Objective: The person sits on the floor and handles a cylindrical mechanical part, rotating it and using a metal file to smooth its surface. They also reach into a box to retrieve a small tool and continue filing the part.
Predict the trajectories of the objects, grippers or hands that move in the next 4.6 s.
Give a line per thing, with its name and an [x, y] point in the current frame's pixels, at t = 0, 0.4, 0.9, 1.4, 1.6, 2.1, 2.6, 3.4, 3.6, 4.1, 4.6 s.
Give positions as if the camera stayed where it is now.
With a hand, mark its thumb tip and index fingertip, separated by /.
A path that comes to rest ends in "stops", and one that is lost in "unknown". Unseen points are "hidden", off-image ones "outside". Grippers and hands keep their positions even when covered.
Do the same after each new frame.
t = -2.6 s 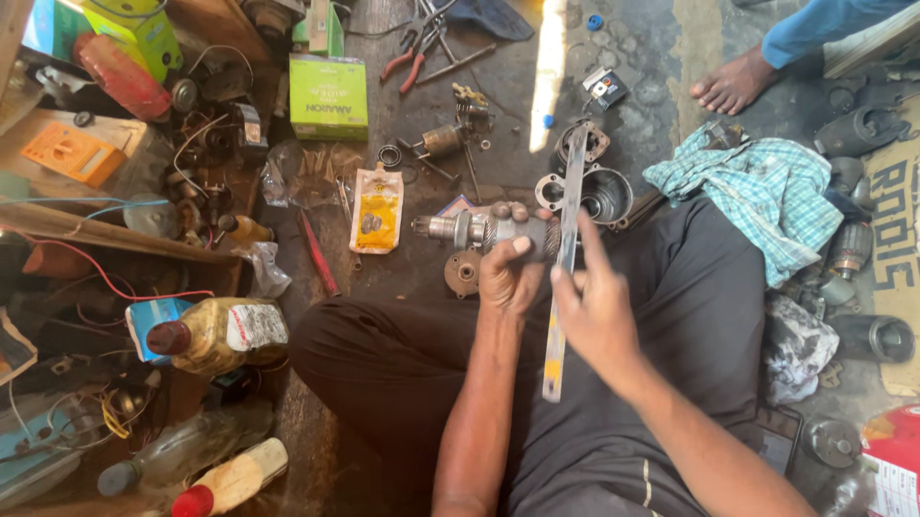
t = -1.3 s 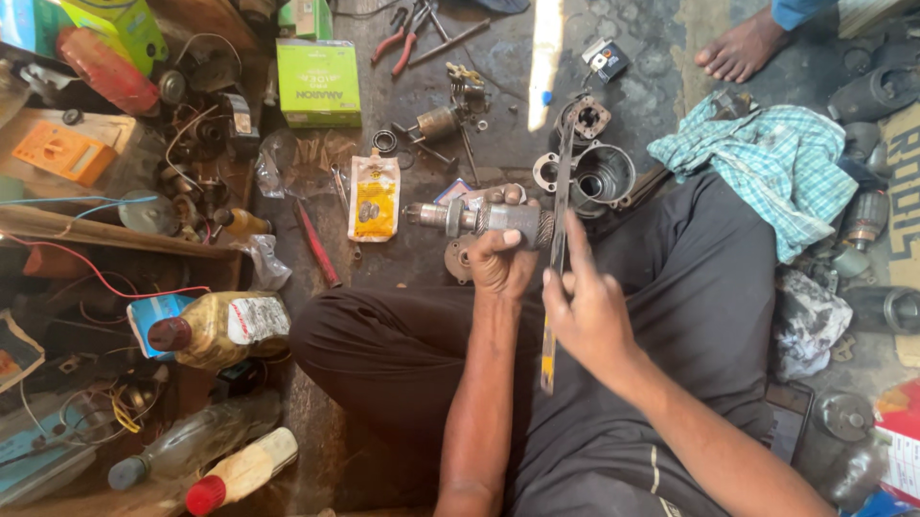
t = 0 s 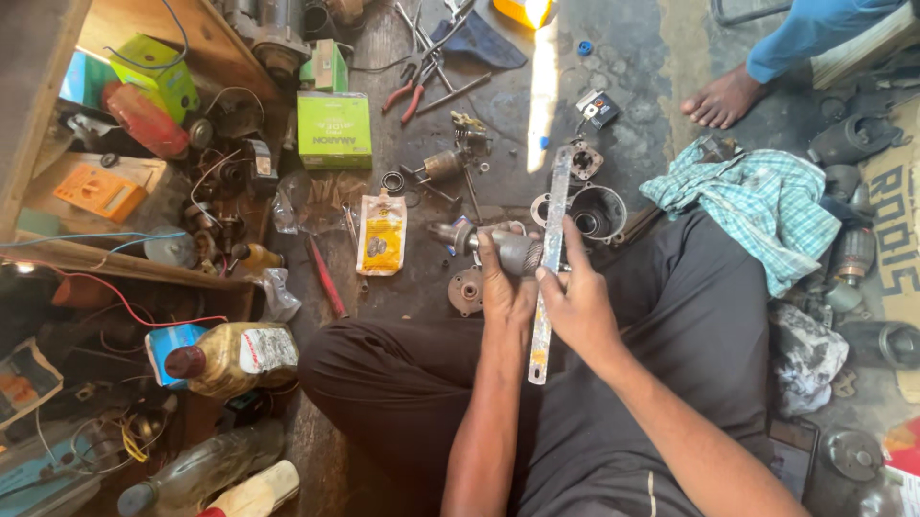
long flat metal blade with yellow mark: [551, 267] [546, 288] [548, 266] [552, 275] [552, 289] [564, 272] [559, 297] [562, 291] [564, 267] [565, 273] [559, 273]
left hand: [491, 230]/[507, 227] [504, 237]/[493, 224] [510, 251]/[494, 230] [509, 254]/[494, 228] [513, 260]/[496, 233] [522, 266]/[507, 236] [519, 263]/[504, 232] [520, 257]/[512, 225] [514, 248]/[509, 231] [519, 259]/[497, 233] [519, 257]/[495, 230]
right hand: [544, 266]/[574, 208] [542, 296]/[562, 232] [544, 292]/[565, 231] [546, 294]/[569, 231] [546, 302]/[571, 238] [555, 292]/[586, 233] [552, 299]/[581, 233] [553, 310]/[583, 247] [558, 289]/[586, 232] [557, 298]/[585, 234] [551, 297]/[582, 232]

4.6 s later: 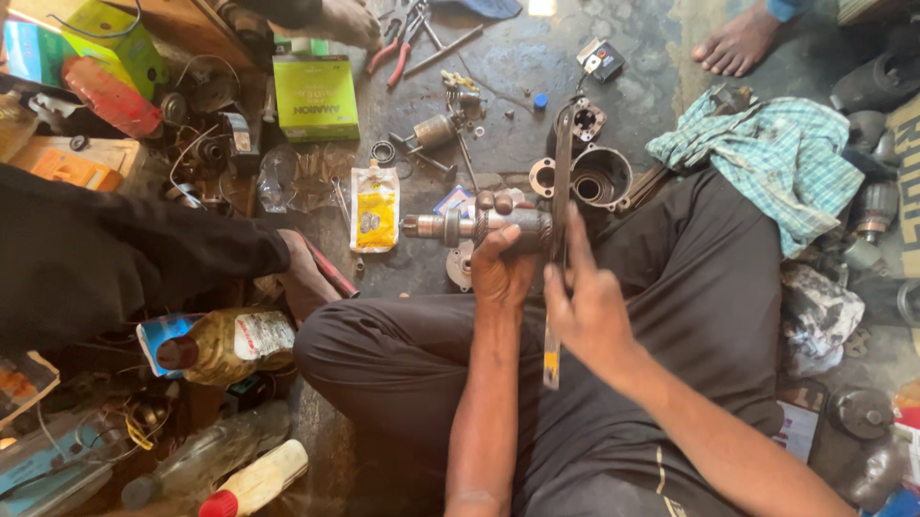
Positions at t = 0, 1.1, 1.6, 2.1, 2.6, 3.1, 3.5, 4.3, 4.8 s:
long flat metal blade with yellow mark: [558, 250] [557, 236] [552, 265] [570, 240] [560, 258] [553, 281] [554, 275] [555, 258] [536, 260]
right hand: [550, 276]/[582, 203] [547, 272]/[578, 209] [542, 279]/[577, 208] [555, 270]/[594, 201] [548, 281]/[583, 209] [545, 290]/[579, 215] [545, 290]/[576, 216] [547, 288]/[582, 216] [528, 292]/[559, 218]

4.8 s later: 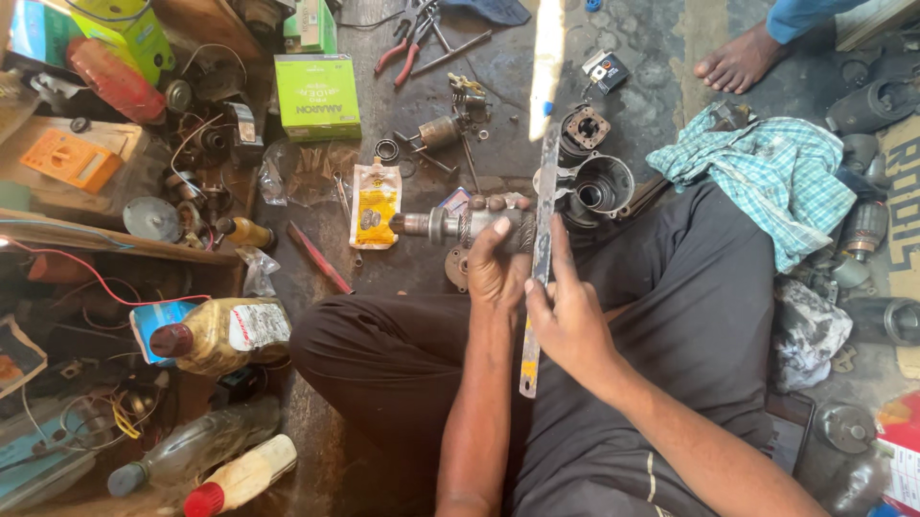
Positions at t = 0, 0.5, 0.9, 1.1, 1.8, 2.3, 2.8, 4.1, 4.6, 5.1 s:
cylindrical metal motor armature: [471, 227] [463, 224] [465, 225] [466, 219] [469, 219] [480, 215] [475, 219] [474, 221] [468, 218] [427, 251]
long flat metal blade with yellow mark: [540, 260] [531, 279] [532, 272] [540, 241] [549, 248] [553, 240] [550, 233] [551, 263] [815, 221] [742, 217]
left hand: [503, 224]/[480, 201] [505, 230]/[476, 200] [506, 232]/[479, 201] [507, 232]/[482, 200] [516, 242]/[492, 201] [509, 212]/[498, 194] [510, 223]/[491, 197] [518, 238]/[500, 203] [494, 227]/[491, 208] [429, 229]/[442, 234]
right hand: [530, 291]/[565, 219] [528, 292]/[556, 215] [529, 286]/[555, 212] [536, 282]/[562, 211] [539, 288]/[574, 219] [543, 265]/[580, 198] [539, 270]/[573, 199] [540, 285]/[577, 213] [797, 229]/[809, 219] [526, 268]/[507, 260]

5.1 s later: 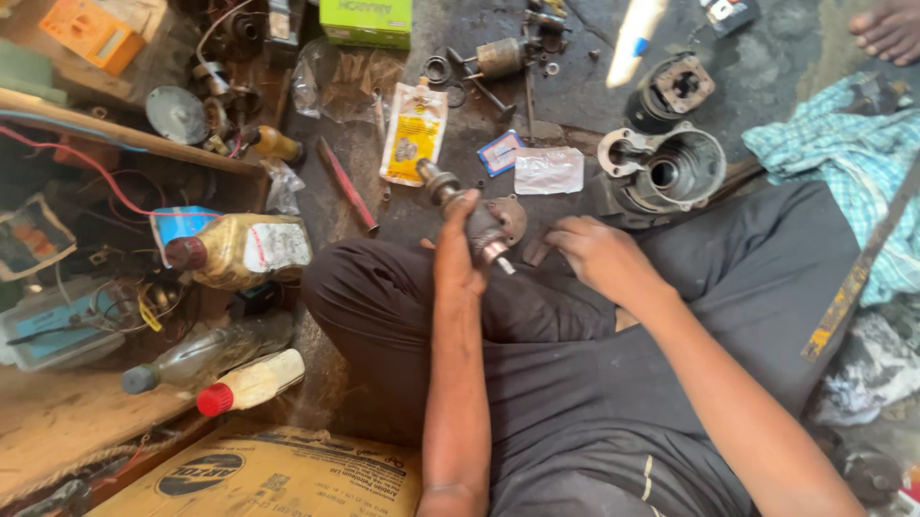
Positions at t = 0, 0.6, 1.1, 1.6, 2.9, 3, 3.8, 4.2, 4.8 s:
cylindrical metal motor armature: [467, 215] [493, 197] [508, 211] [524, 217] [532, 215] stops
small piece of sandpaper: [538, 251] [579, 239] [560, 266] [572, 262] [584, 257] [583, 258] [588, 265] [589, 285] [595, 285]
left hand: [474, 192]/[487, 199] [519, 186]/[520, 191] [531, 194]/[536, 191] [542, 201]/[544, 196] [556, 204]/[563, 204] [553, 210]/[561, 208] [560, 218]/[567, 207] [563, 224]/[571, 212] [564, 228]/[565, 200]
right hand: [572, 254]/[554, 242] [584, 238]/[591, 229] [551, 267]/[558, 249] [561, 277]/[560, 256] [563, 272]/[569, 249] [562, 276]/[566, 254] [587, 263]/[593, 261] [605, 249]/[606, 253] [601, 262]/[605, 263]

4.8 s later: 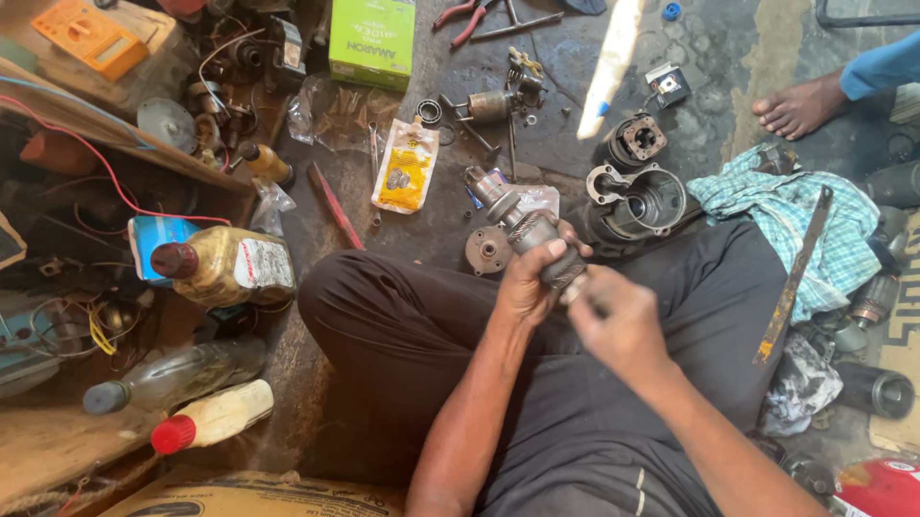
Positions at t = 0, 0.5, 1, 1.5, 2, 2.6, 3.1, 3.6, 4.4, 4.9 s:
right hand: [587, 278]/[590, 279] [593, 273]/[572, 283] [580, 280]/[584, 270] [568, 281]/[567, 284] [568, 280]/[568, 282] [569, 288]/[573, 287] [576, 286]/[577, 289] [571, 281]/[572, 280] [552, 287]/[556, 292] [551, 293]/[557, 291]

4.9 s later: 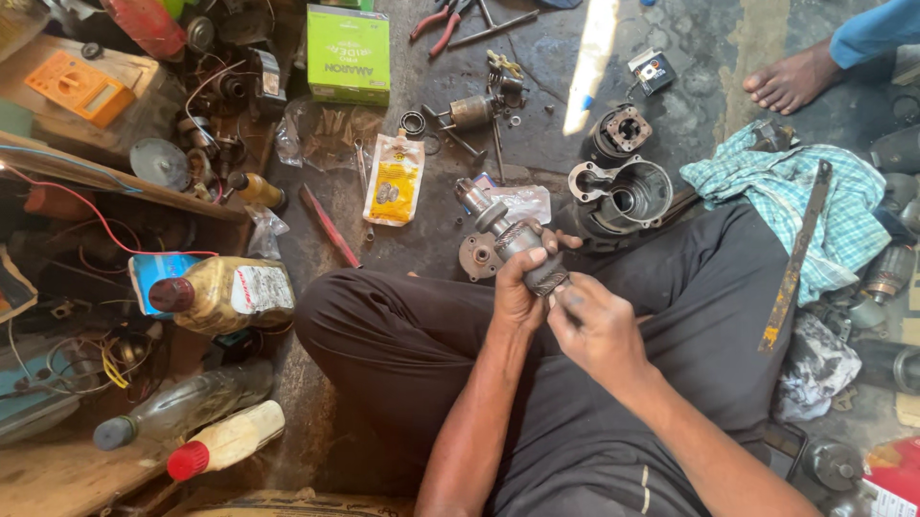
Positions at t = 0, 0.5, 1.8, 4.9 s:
cylindrical metal motor armature: [515, 240] [524, 244] [478, 244] hidden
left hand: [542, 257]/[542, 234] [548, 255]/[548, 235] [502, 241]/[478, 249] outside
right hand: [558, 300]/[564, 298] [573, 296]/[578, 294] [516, 271]/[506, 259] unknown

